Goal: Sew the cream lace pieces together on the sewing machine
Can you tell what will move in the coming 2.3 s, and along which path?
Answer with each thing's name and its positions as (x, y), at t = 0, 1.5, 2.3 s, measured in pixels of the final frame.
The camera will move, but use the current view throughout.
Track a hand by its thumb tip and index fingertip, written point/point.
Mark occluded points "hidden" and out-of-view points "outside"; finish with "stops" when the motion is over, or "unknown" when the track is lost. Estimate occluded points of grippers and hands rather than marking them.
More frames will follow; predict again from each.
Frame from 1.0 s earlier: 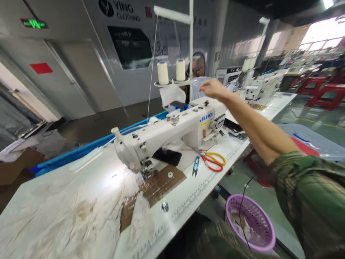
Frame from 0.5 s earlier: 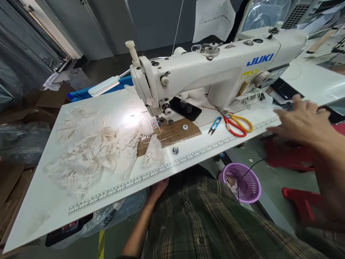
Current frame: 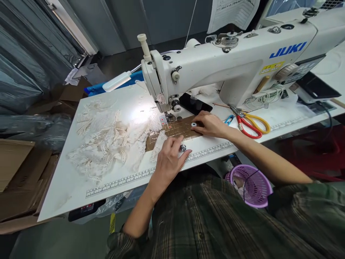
metal bobbin case: (183, 148) (165, 152) (158, 156)
left hand: (189, 150)/(184, 138) (165, 151)/(163, 148) (158, 159)/(154, 154)
right hand: (193, 129)/(192, 124) (173, 148)/(174, 150) (190, 133)/(187, 128)

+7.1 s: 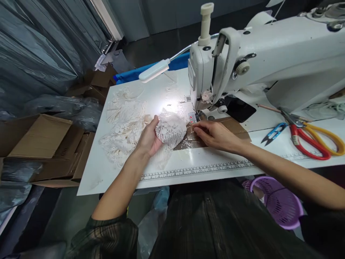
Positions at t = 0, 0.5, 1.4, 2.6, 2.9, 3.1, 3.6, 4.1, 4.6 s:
cream lace fabric: (167, 131) (159, 131) (149, 120) (153, 118) (154, 120) (153, 120) (154, 132) (219, 162) (198, 146)
left hand: (161, 114)/(168, 119) (162, 114)/(156, 110) (145, 101)/(143, 105) (152, 101)/(151, 106) (151, 102)/(149, 107) (158, 107)/(155, 99) (169, 115)/(164, 113) (222, 172)/(215, 150) (214, 157)/(206, 150)
right hand: (195, 131)/(193, 132) (170, 125)/(175, 125) (157, 101)/(160, 103) (163, 100)/(166, 102) (165, 100)/(169, 103) (162, 99)/(165, 102) (164, 123)/(168, 114) (221, 159)/(218, 160) (274, 144)/(267, 128)

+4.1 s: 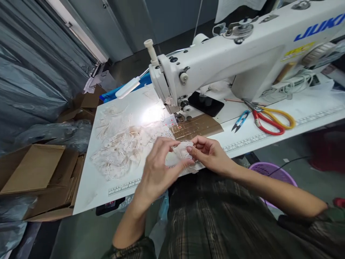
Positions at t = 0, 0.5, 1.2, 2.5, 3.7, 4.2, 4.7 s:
blue thread snips: (240, 121) (238, 124) (202, 139) (194, 147) (239, 119) stops
cream lace fabric: (181, 150) (170, 142) (171, 140) (170, 141) (178, 139) (161, 131) (169, 137)
left hand: (192, 160)/(183, 143) (186, 150)/(182, 145) (191, 151)/(190, 152) (191, 152)/(190, 155) (198, 156)/(196, 156) (152, 120)/(156, 119) (173, 122)/(174, 119)
right hand: (185, 149)/(189, 151) (236, 129)/(227, 117) (197, 143)/(196, 142) (193, 146)/(199, 153) (194, 154)/(197, 156) (169, 136)/(169, 137) (183, 134)/(182, 133)

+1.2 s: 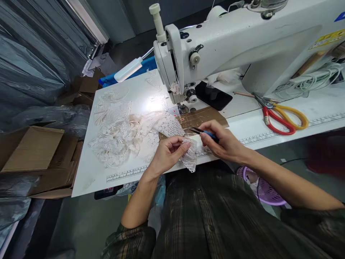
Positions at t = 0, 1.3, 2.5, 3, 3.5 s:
blue thread snips: (205, 133) (195, 141) (247, 115) stops
cream lace fabric: (172, 132) (171, 133) (180, 132) (162, 122) (170, 129)
left hand: (194, 146)/(192, 146) (194, 146)/(192, 149) (200, 150)/(198, 151) (154, 110)/(157, 108) (175, 113)/(177, 110)
right hand: (201, 137)/(199, 136) (196, 140)/(201, 148) (196, 148)/(199, 151) (171, 128)/(170, 129) (186, 126)/(184, 126)

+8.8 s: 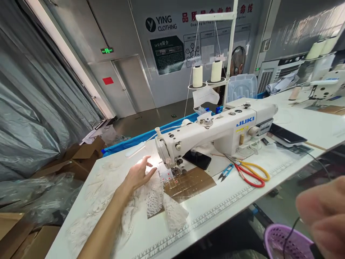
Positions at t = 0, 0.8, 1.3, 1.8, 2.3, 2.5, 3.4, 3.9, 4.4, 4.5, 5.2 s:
cream lace fabric: (154, 194) (154, 194) (160, 198) (166, 188) (162, 187) (162, 186) (166, 188) (161, 188) (153, 180) stops
left hand: (155, 169)/(153, 165) (156, 158)/(154, 154) (169, 177)/(166, 173) (162, 173)/(161, 174) (166, 169)/(161, 175) (165, 167)/(160, 173) (164, 178)/(164, 172) (173, 178)/(174, 174) (172, 175)/(173, 175) (171, 175)/(172, 174) (172, 182)/(177, 180)

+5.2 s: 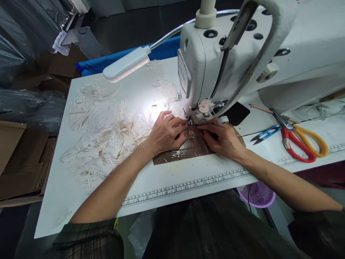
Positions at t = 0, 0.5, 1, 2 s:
cream lace fabric: (154, 122) (146, 123) (139, 129) hidden
left hand: (184, 132)/(190, 130) (180, 125)/(182, 120) (180, 145)/(176, 129) unknown

